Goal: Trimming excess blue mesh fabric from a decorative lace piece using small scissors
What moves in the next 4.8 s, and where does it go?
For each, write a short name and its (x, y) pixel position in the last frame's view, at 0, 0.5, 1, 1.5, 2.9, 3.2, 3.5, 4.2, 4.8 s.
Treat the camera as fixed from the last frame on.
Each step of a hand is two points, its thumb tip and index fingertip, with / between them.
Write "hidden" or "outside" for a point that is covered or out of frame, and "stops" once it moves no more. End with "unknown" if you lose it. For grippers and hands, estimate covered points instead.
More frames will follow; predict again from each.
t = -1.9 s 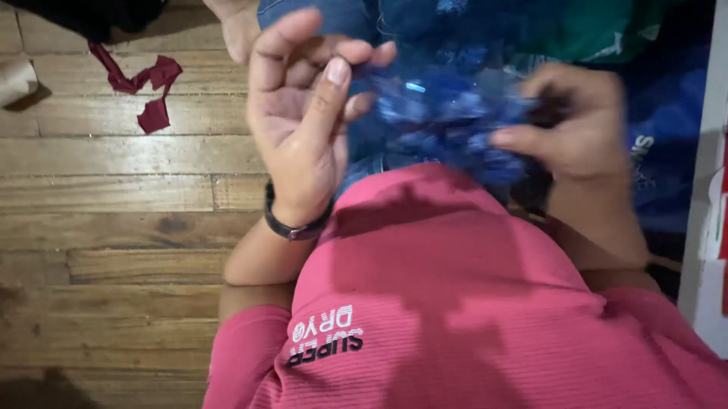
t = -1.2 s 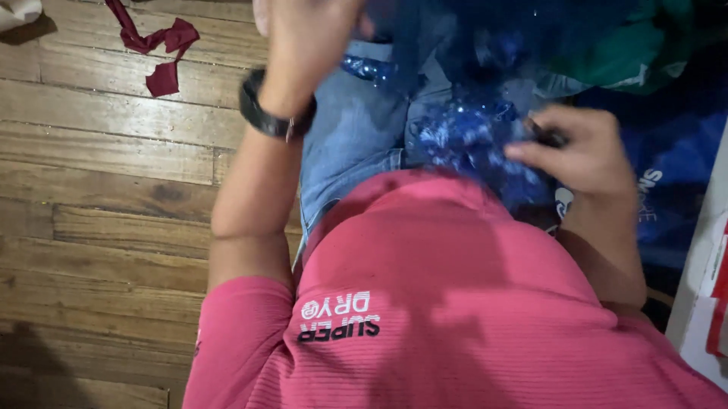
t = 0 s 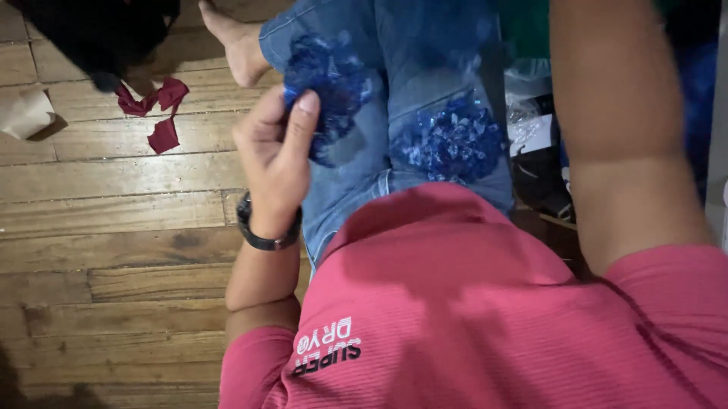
small black scissors: hidden hidden hidden outside hidden hidden (482, 80) outside outside
blue mesh fabric with sequined lace: hidden hidden hidden outside outside (375, 7) (383, 23) (359, 24) (363, 29)
blue sequined lace cutout: (326, 93) (448, 159) stops
left hand: (308, 99)/(316, 106) (449, 176)/(470, 97) (417, 35)/outside outside (375, 22)/outside outside outside (179, 20)/outside (221, 50)/outside

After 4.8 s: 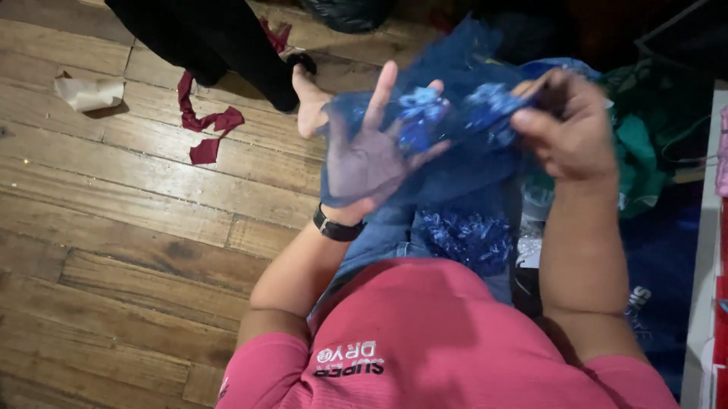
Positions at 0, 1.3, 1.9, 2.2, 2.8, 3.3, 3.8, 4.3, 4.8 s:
small black scissors: (548, 100) (515, 108) (541, 109) (565, 148) (689, 103) (593, 117) (586, 121) (594, 130) (600, 138)
blue mesh fabric with sequined lace: (432, 125) (448, 141) (451, 128) (464, 61) (470, 77) (446, 153) (438, 146) (457, 142) (506, 131)
left hand: (328, 108)/(393, 71) (398, 185)/(396, 167) (469, 157)/(485, 166) (464, 44)/(495, 1) (420, 122)/(421, 68) (428, 132)/(431, 107) (424, 145)/(422, 142) (466, 135)/(445, 51) (481, 116)/(462, 57)
right hand: (510, 119)/(531, 104) (489, 122)/(485, 113) (493, 97)/(493, 78) (511, 166)/(541, 100) (617, 99)/(641, 96) (563, 122)/(566, 104) (554, 127)/(562, 94) (544, 114)/(549, 110) (676, 60)/(678, 60)

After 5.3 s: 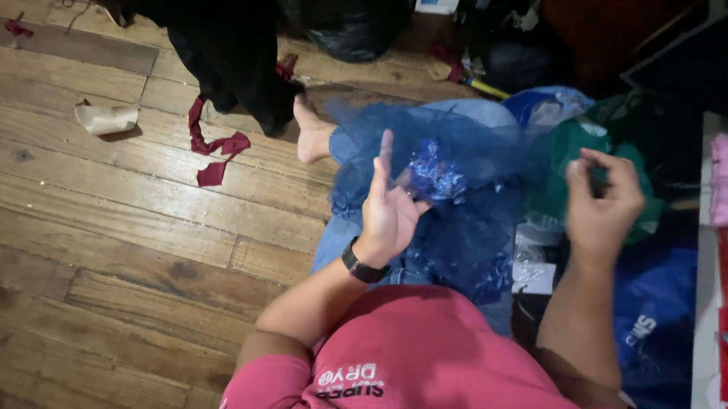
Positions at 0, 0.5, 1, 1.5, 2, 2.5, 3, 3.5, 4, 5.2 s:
small black scissors: (596, 178) (584, 231) (544, 233) (537, 225) (519, 225) (501, 217) (501, 214) (503, 215) stops
left hand: (380, 159)/(387, 131) (433, 170)/(456, 157) (479, 170)/(483, 160) (456, 168)/(470, 164) (474, 174)/(481, 169) (482, 196)/(471, 169) (495, 195)/(467, 154) (500, 190)/(483, 160) (504, 188)/(490, 165) (491, 205)/(465, 162)
right hand: (579, 164)/(586, 152) (562, 224)/(560, 222) (524, 229)/(521, 223) (521, 222)/(521, 206) (513, 225)/(509, 213) (503, 221)/(499, 215) (507, 223)/(501, 211) (511, 220)/(503, 214) (512, 220)/(507, 217) (515, 225)/(511, 226)

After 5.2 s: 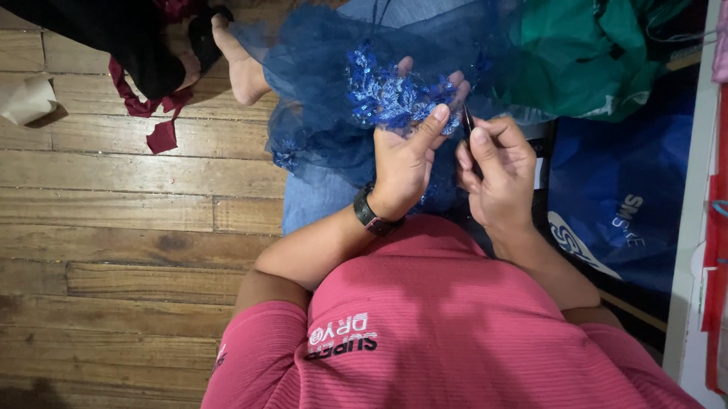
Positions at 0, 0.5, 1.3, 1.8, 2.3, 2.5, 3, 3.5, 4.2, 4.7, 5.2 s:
left hand: (445, 114)/(409, 62) (445, 117)/(412, 64) (450, 120)/(418, 65) (448, 121)/(415, 65) (472, 109)/(444, 67) (463, 106)/(438, 66) (468, 103)/(445, 77) (466, 104)/(445, 87) (458, 105)/(441, 100) (459, 101)/(427, 76) (451, 108)/(409, 67)
right hand: (477, 132)/(473, 135) (475, 132)/(473, 135) (475, 130)/(473, 137) (474, 128)/(472, 140) (475, 127)/(471, 128) (475, 128)/(470, 130) (474, 128)/(468, 129) (473, 123)/(466, 128) (473, 118)/(471, 124) (473, 121)/(477, 125) (475, 120)/(478, 121)

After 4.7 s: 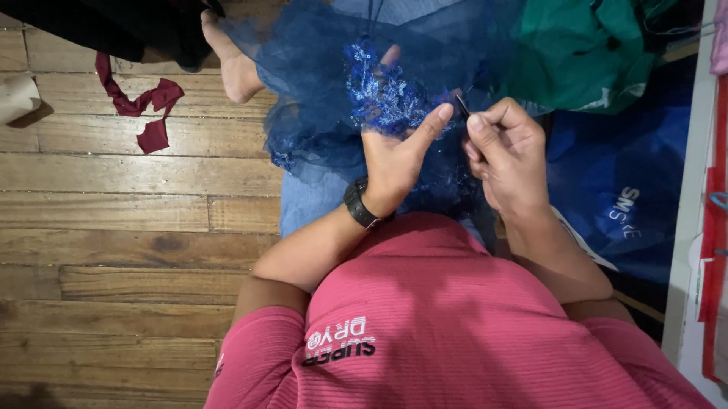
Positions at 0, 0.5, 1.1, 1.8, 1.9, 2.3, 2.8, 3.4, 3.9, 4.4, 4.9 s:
small black scissors: (463, 107) (461, 108) (464, 109) (464, 113) (463, 113) (463, 114) (463, 115) (462, 108) (466, 104) (465, 110) (468, 122)
blue mesh fabric with sequined lace: (384, 91) (385, 92) (386, 93) (382, 92) (381, 93) (382, 94) (385, 94) (388, 95) (394, 92) (398, 93) (403, 97)
left hand: (459, 97)/(426, 71) (451, 104)/(407, 62) (447, 111)/(398, 56) (445, 108)/(393, 50) (444, 109)/(394, 50) (447, 116)/(398, 54) (448, 120)/(403, 54) (445, 120)/(409, 55) (450, 130)/(423, 47) (450, 141)/(443, 50) (452, 151)/(448, 55)
right hand: (472, 116)/(476, 120) (474, 115)/(477, 116) (474, 118)/(487, 129) (469, 121)/(477, 127) (467, 120)/(472, 121) (469, 119)/(476, 127) (468, 120)/(478, 129) (470, 114)/(481, 125) (474, 112)/(476, 112) (479, 116)/(491, 119) (483, 129)/(498, 132)

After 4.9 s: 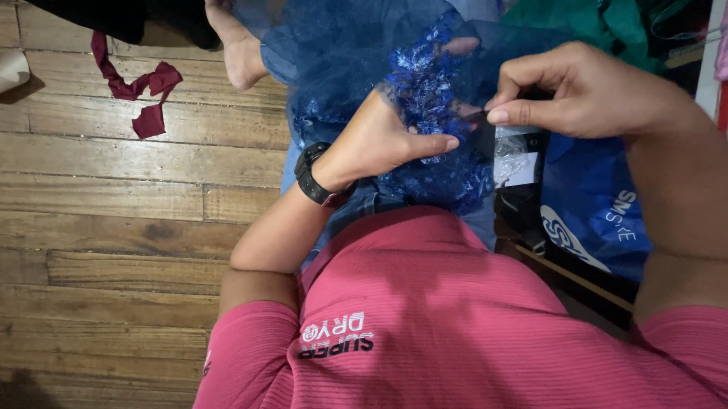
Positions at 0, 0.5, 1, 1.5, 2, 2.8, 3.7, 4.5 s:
small black scissors: (479, 115) (474, 113) (471, 111) (465, 99) (463, 100) (459, 90) (465, 89) (470, 97)
blue mesh fabric with sequined lace: (417, 85) (417, 83) (418, 83) (401, 72) (399, 73) (396, 71) (399, 73) (406, 79)
left hand: (464, 142)/(466, 45) (464, 135)/(464, 42) (467, 129)/(464, 39) (443, 88)/(443, 25) (443, 88)/(411, 48) (467, 90)/(429, 37) (471, 89)/(415, 22) (455, 104)/(385, 15)
right hand: (494, 122)/(508, 126) (490, 123)/(498, 123) (481, 121)/(493, 120) (469, 110)/(477, 109) (468, 106)/(478, 108) (468, 100)/(472, 96) (473, 97)/(475, 99) (479, 99)/(488, 117)

